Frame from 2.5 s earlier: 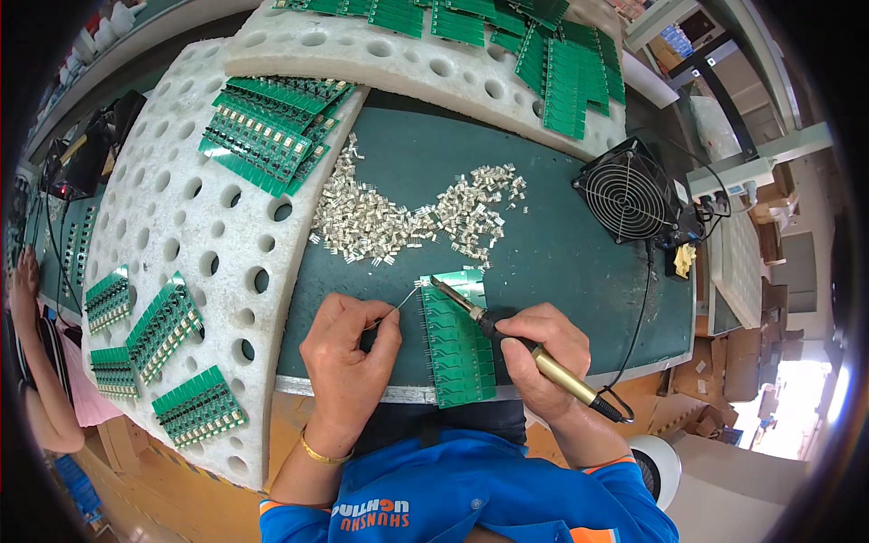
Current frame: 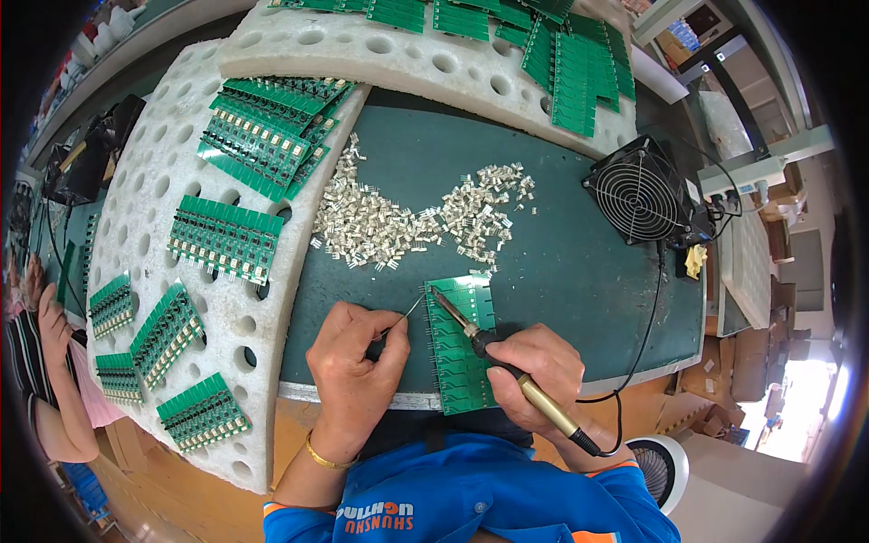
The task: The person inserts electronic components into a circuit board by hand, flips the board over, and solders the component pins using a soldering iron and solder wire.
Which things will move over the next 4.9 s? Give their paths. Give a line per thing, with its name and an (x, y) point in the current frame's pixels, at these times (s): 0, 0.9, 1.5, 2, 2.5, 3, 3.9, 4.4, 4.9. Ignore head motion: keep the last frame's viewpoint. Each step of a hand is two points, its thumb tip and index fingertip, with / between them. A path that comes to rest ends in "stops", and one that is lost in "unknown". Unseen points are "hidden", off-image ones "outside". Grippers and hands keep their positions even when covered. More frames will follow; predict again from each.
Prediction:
right hand: (485, 367)/(495, 348) (477, 380)/(489, 355) (475, 385)/(487, 361) (487, 385)/(500, 362) (488, 378)/(498, 359) unknown

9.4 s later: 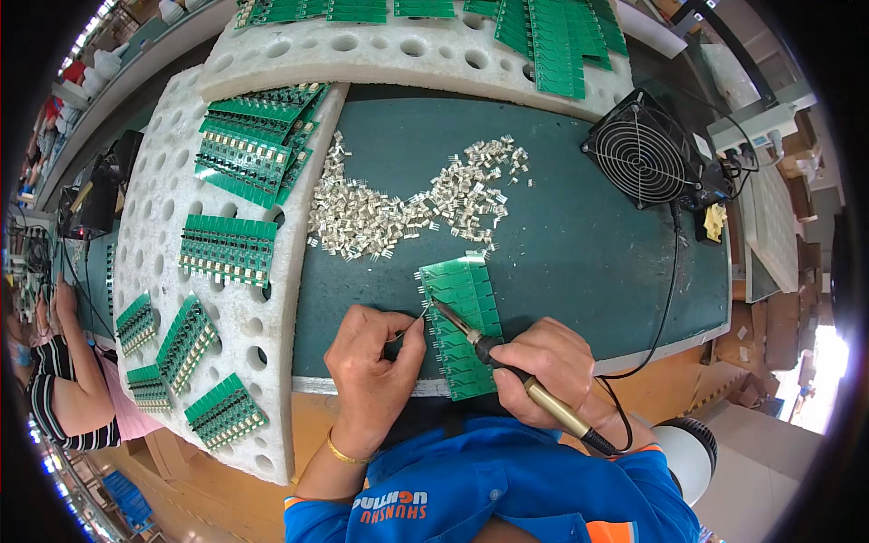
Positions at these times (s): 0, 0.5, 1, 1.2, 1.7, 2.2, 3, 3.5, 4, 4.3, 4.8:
thin silver solder wire: (422, 315) (422, 315) (423, 317) (425, 317) (425, 317) (424, 314) (425, 313) (401, 320) (416, 328) (421, 328) (423, 325)
left hand: (415, 323)/(409, 326) (415, 323)/(411, 326) (415, 325)/(410, 325) (416, 325)/(411, 325) (417, 326)/(412, 326) (415, 324)/(410, 324) (416, 322)/(411, 322) (399, 326)/(387, 332) (410, 336)/(402, 338) (413, 336)/(407, 337) (415, 334)/(408, 335)

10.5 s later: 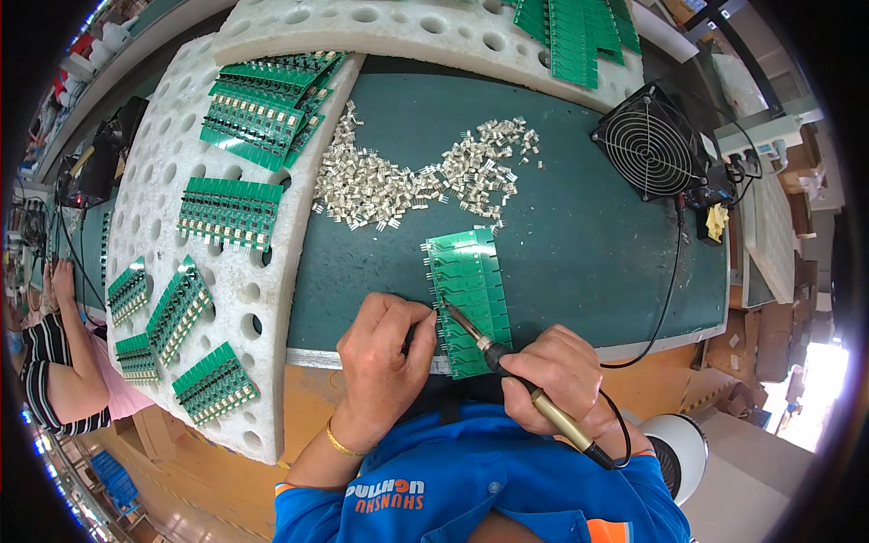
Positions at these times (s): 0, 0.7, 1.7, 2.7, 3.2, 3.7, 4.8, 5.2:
soldering iron with gold and black handle: (527, 387) (522, 395) (530, 388) (545, 362) (551, 359) (551, 349) (545, 375) (531, 384)
right hand: (504, 373)/(509, 360) (500, 384)/(506, 370) (507, 378)/(514, 362) (520, 361)/(523, 344) (526, 354)/(533, 341) (525, 349)/(530, 331) (520, 376)/(529, 355) (502, 393)/(514, 363)

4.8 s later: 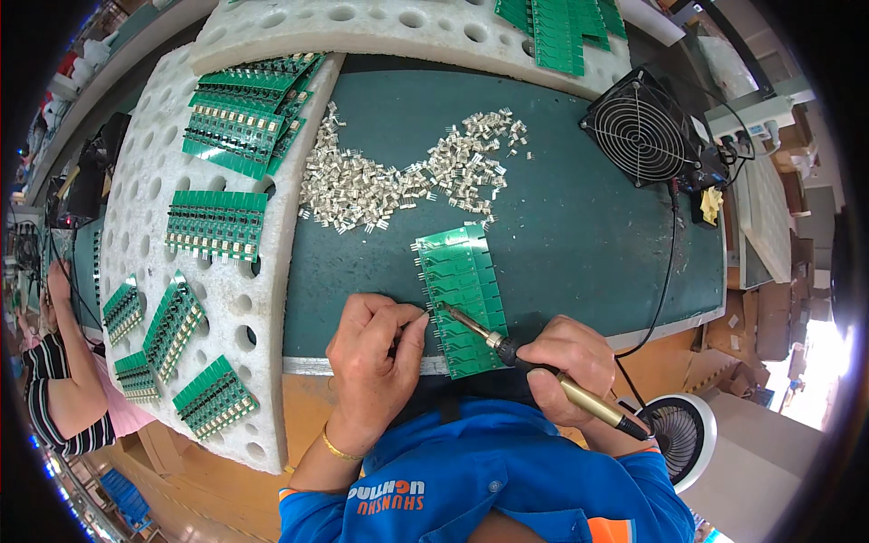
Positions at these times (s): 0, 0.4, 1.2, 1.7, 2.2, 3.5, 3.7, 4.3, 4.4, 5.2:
soldering iron with gold and black handle: (545, 372) (531, 381) (517, 393) (526, 400) (530, 389) stops
left hand: (418, 318)/(415, 316) (414, 316)/(411, 314) (416, 315)/(413, 313) (416, 313)/(411, 312) (407, 315)/(401, 316) (418, 332)/(412, 332) (419, 333)/(414, 332) (423, 331)/(418, 331) stops
right hand: (519, 374)/(527, 352) (502, 392)/(513, 361) (489, 397)/(501, 374) (499, 401)/(509, 379) (505, 389)/(514, 368) (512, 377)/(522, 366) stops

